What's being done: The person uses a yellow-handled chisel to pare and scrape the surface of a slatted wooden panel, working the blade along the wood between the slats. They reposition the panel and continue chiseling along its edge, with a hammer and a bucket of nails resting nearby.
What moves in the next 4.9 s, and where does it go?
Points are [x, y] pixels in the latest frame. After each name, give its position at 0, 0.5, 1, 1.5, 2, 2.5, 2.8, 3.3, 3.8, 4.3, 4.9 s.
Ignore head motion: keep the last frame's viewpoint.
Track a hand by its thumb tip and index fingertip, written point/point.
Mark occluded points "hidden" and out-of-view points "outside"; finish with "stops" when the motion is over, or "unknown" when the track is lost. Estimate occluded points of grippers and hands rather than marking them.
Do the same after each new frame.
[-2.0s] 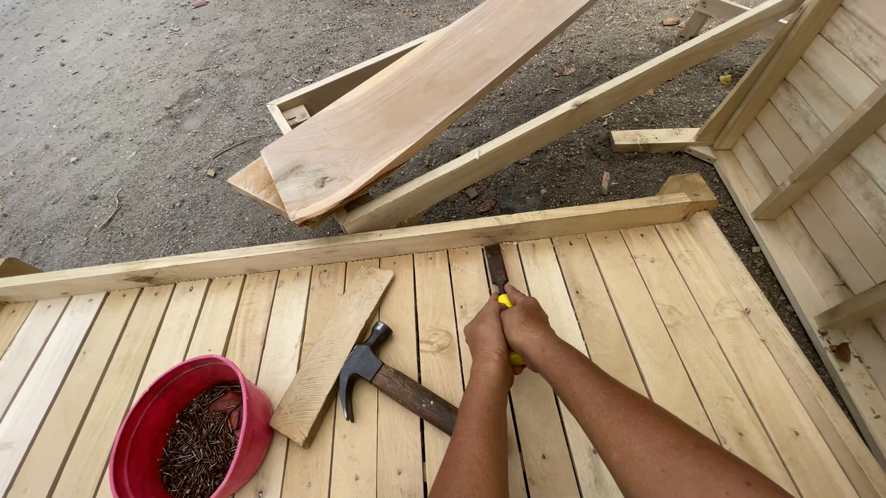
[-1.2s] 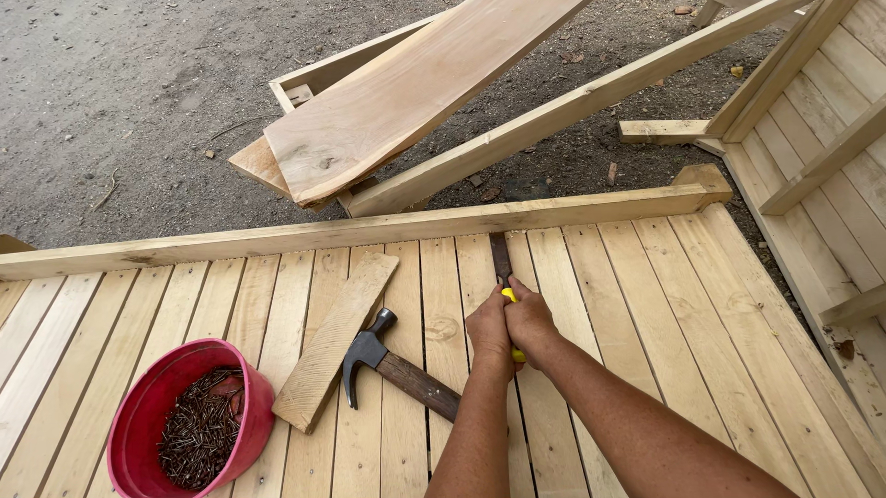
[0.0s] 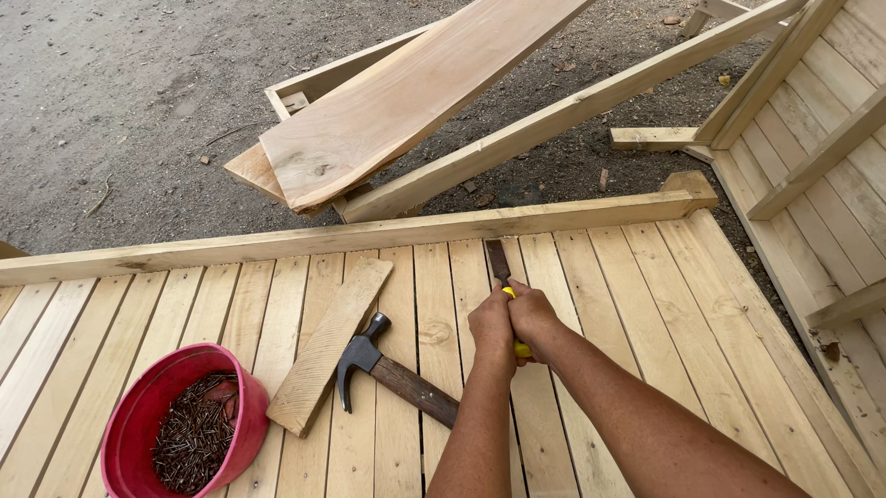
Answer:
yellow-handled chisel: [509, 295] [510, 293] [509, 296] [488, 298] [519, 291] [522, 301] [510, 299] [508, 297] [540, 297] [522, 292] [504, 304]
left hand: [502, 288]/[513, 299] [500, 286]/[514, 300] [513, 297]/[498, 287] [496, 298]/[474, 298] [532, 291]/[507, 285] [531, 302]/[514, 294] [513, 302]/[502, 292] [514, 301]/[500, 293] [534, 289]/[544, 304] [511, 293]/[518, 304] [496, 305]/[500, 315]
right hand: [513, 303]/[515, 279] [511, 301]/[515, 279] [522, 306]/[516, 288] [495, 301]/[491, 282] [526, 292]/[518, 286] [529, 308]/[525, 293] [516, 309]/[514, 289] [518, 307]/[512, 286] [537, 308]/[551, 283] [515, 302]/[537, 278] [498, 314]/[515, 290]

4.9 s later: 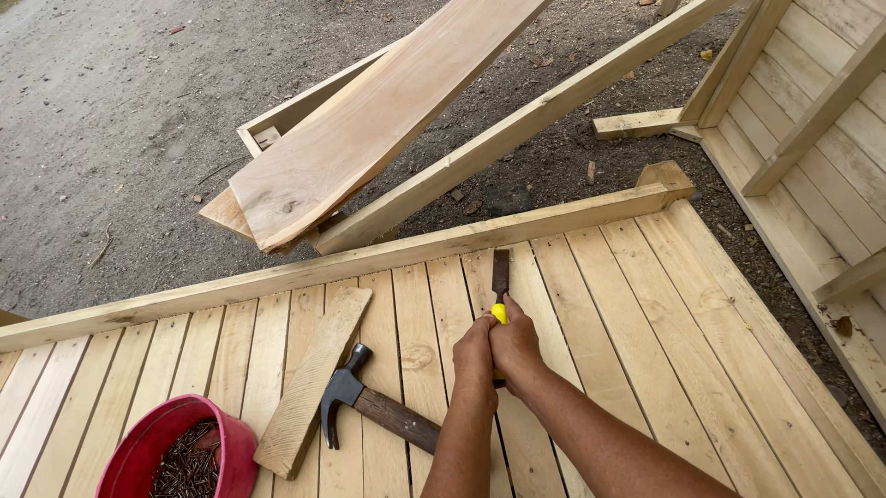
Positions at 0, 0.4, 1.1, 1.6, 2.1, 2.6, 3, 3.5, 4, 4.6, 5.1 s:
yellow-handled chisel: [498, 313] [486, 315] [494, 298] [498, 296] [492, 300] [493, 295] [494, 297] [486, 301] [492, 298] [481, 309] [482, 308]
left hand: [489, 315]/[497, 323] [479, 320]/[482, 327] [498, 293]/[489, 295] [493, 294]/[505, 295] [485, 305]/[498, 312] [486, 296]/[504, 306] [485, 302]/[504, 311] [476, 306]/[493, 315] [483, 302]/[504, 312] [473, 312]/[488, 315] [479, 313]/[489, 316]
right hand: [493, 324]/[509, 296] [487, 332]/[493, 301] [502, 305]/[497, 280] [500, 311]/[503, 279] [495, 314]/[499, 281] [498, 302]/[501, 278] [494, 309]/[501, 281] [487, 313]/[493, 282] [496, 309]/[500, 282] [482, 321]/[487, 292] [491, 317]/[489, 293]

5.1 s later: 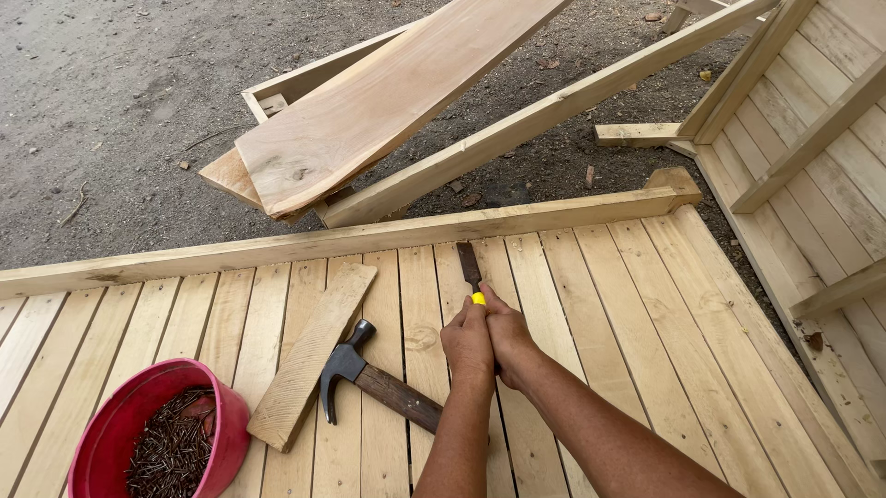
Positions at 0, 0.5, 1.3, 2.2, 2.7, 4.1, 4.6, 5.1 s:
yellow-handled chisel: [478, 299] [475, 297] [472, 295] [472, 296] [469, 297] [458, 307] stops
left hand: [474, 303]/[482, 308] [466, 297]/[483, 306] [464, 297]/[479, 310] [466, 299]/[481, 310] [462, 298]/[477, 311] [452, 312]/[463, 318] [452, 306]/[476, 314] [448, 312]/[465, 321]
right hand: [486, 308]/[485, 285] [476, 308]/[484, 281] [473, 309]/[483, 280] [475, 308]/[482, 281] [472, 309]/[478, 282] [459, 327]/[468, 292] [463, 327]/[472, 292] [456, 329]/[466, 292]

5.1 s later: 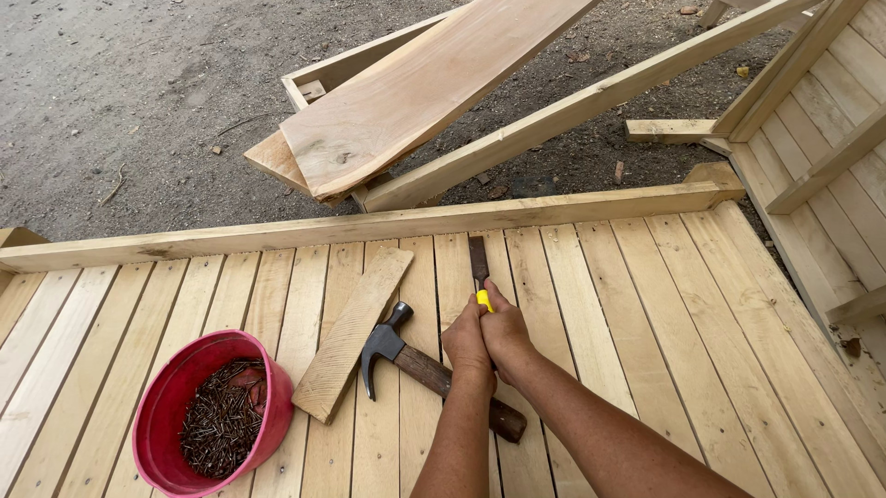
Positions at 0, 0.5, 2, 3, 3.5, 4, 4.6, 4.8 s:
yellow-handled chisel: [483, 299] [486, 297] [485, 300] [484, 299] [499, 295] [495, 282] stops
left hand: [474, 301]/[491, 311] [478, 301]/[495, 313] [476, 305]/[489, 316] [475, 302]/[484, 313] [487, 291]/[496, 301] [489, 279]/[506, 290] stops
right hand: [483, 319]/[492, 283] [489, 317]/[495, 287] [486, 318]/[495, 287] [475, 312]/[483, 281] [488, 309]/[506, 274] [494, 293]/[503, 265] stops

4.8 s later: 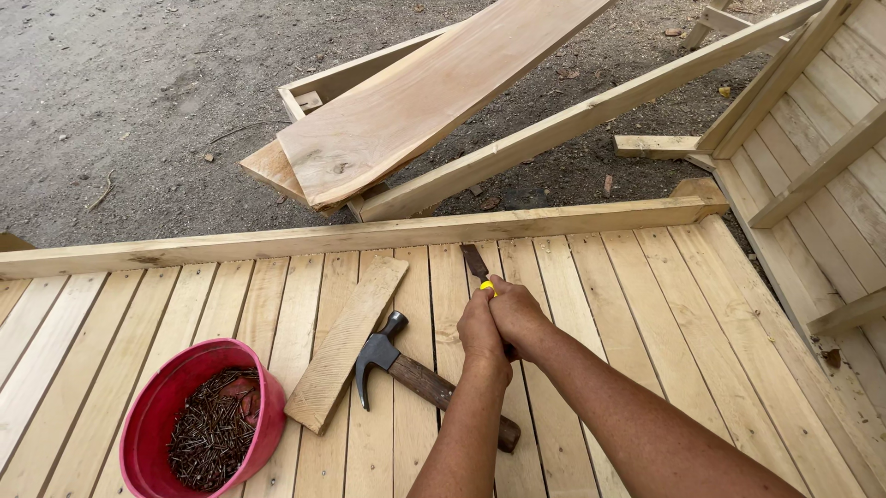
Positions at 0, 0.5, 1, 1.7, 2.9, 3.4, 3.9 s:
yellow-handled chisel: [487, 288] [488, 288] [499, 297] [505, 296] [485, 300] [476, 287] [476, 292]
left hand: [485, 288]/[497, 297] [482, 289]/[496, 303] [469, 294]/[457, 289] [466, 298]/[461, 295] [471, 298]/[478, 304] [477, 287]/[471, 284] [464, 298]/[471, 293]
right hand: [487, 299]/[494, 272] [485, 299]/[493, 272] [498, 314]/[505, 281] [504, 311]/[510, 278] [478, 312]/[498, 301] [487, 291]/[484, 277] [476, 295]/[469, 291]

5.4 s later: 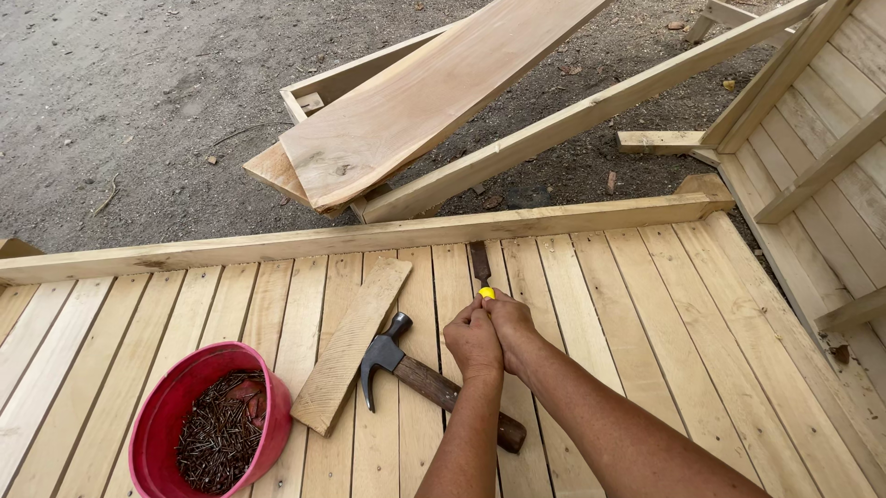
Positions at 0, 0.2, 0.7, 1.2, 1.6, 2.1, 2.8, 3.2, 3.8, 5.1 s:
yellow-handled chisel: [487, 293] [488, 291] [487, 294] [506, 291] [497, 291] [476, 292] [484, 290] [485, 293] [479, 300] [474, 299]
left hand: [480, 304]/[483, 297] [483, 304]/[485, 295] [479, 307]/[481, 296] [496, 305]/[499, 292] [479, 303]/[490, 295] [465, 307]/[470, 298] [476, 305]/[482, 299] [479, 306]/[481, 299] [473, 304]/[458, 290] [468, 307]/[472, 295]
right hand: [491, 298]/[485, 289] [493, 297]/[485, 290] [489, 298]/[484, 288] [507, 298]/[504, 287] [491, 297]/[493, 287] [477, 297]/[477, 285] [487, 296]/[479, 291] [485, 298]/[479, 289] [479, 324]/[484, 286] [468, 312]/[479, 283]

